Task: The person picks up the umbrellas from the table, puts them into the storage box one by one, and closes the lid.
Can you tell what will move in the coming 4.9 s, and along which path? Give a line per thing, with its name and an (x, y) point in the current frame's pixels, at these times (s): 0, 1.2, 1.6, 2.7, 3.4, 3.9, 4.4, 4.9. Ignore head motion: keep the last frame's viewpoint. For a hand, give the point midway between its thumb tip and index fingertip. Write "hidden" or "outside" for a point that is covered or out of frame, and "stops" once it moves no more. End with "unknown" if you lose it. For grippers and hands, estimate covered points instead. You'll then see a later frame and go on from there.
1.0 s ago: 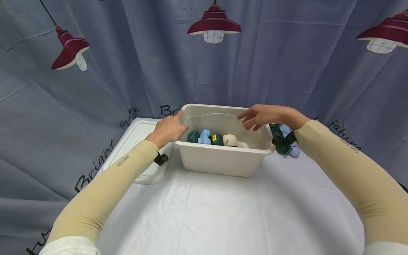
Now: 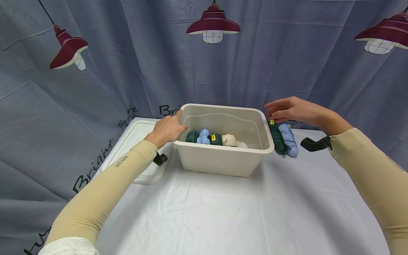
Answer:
right hand: (272, 112) (289, 119) (290, 124) (294, 131) (293, 133) (294, 132) (295, 133) (299, 132)

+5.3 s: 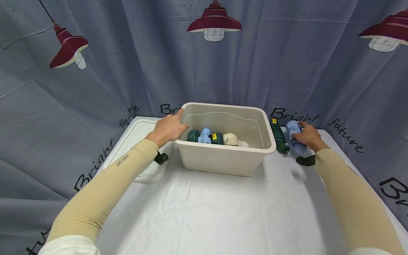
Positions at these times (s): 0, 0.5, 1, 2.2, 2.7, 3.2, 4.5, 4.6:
light blue folded umbrella: (296, 137) (297, 133) (298, 129) (288, 123) (280, 122) (270, 123) (246, 128) (245, 128)
right hand: (303, 129) (304, 124) (305, 120) (293, 112) (282, 112) (271, 112) (244, 122) (244, 123)

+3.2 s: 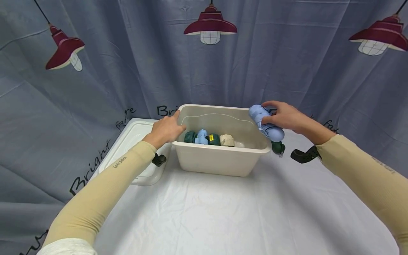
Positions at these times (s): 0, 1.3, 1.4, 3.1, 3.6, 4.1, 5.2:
light blue folded umbrella: (266, 123) (242, 129) (242, 129) (244, 143) stops
right hand: (267, 113) (241, 123) (240, 124) (242, 144) (242, 144) (238, 136) (251, 114)

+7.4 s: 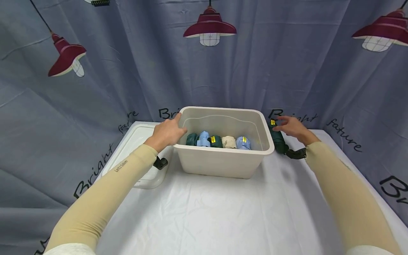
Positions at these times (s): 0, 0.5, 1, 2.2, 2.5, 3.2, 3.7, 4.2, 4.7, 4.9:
dark green folded umbrella: (278, 139) (278, 139) (278, 139) (278, 137) (277, 138) (280, 137) (278, 133) (277, 129) (278, 123) (278, 120)
right hand: (281, 124) (280, 130) (280, 133) (281, 133) (281, 133) (286, 131) (284, 127) (283, 122) (284, 116) (283, 113)

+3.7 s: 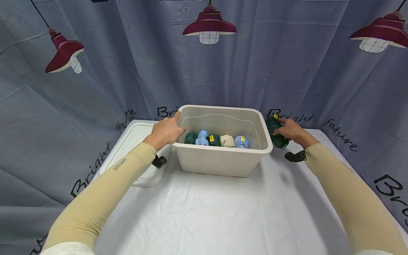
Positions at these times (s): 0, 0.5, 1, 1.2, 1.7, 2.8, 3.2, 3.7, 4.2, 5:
dark green folded umbrella: (277, 132) (276, 128) (277, 122) (277, 119) (274, 115) (247, 125) (240, 129) (232, 130) (228, 134) (221, 138)
right hand: (282, 126) (281, 122) (282, 115) (282, 112) (277, 106) (246, 119) (238, 123) (232, 126) (227, 132) (227, 140)

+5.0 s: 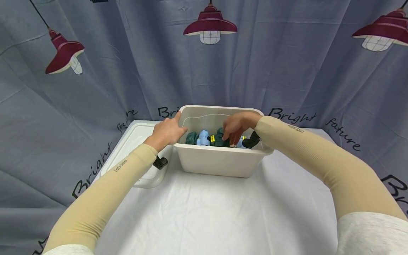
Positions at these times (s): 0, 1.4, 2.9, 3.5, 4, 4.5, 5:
white box lid with gray handle: (136, 147) (136, 147) (136, 147) (136, 147) (136, 147) (147, 151) (147, 151)
left hand: (188, 119) (188, 119) (188, 117) (159, 123) (150, 144) (149, 149) (149, 148)
right hand: (229, 140) (252, 118) (268, 124) stops

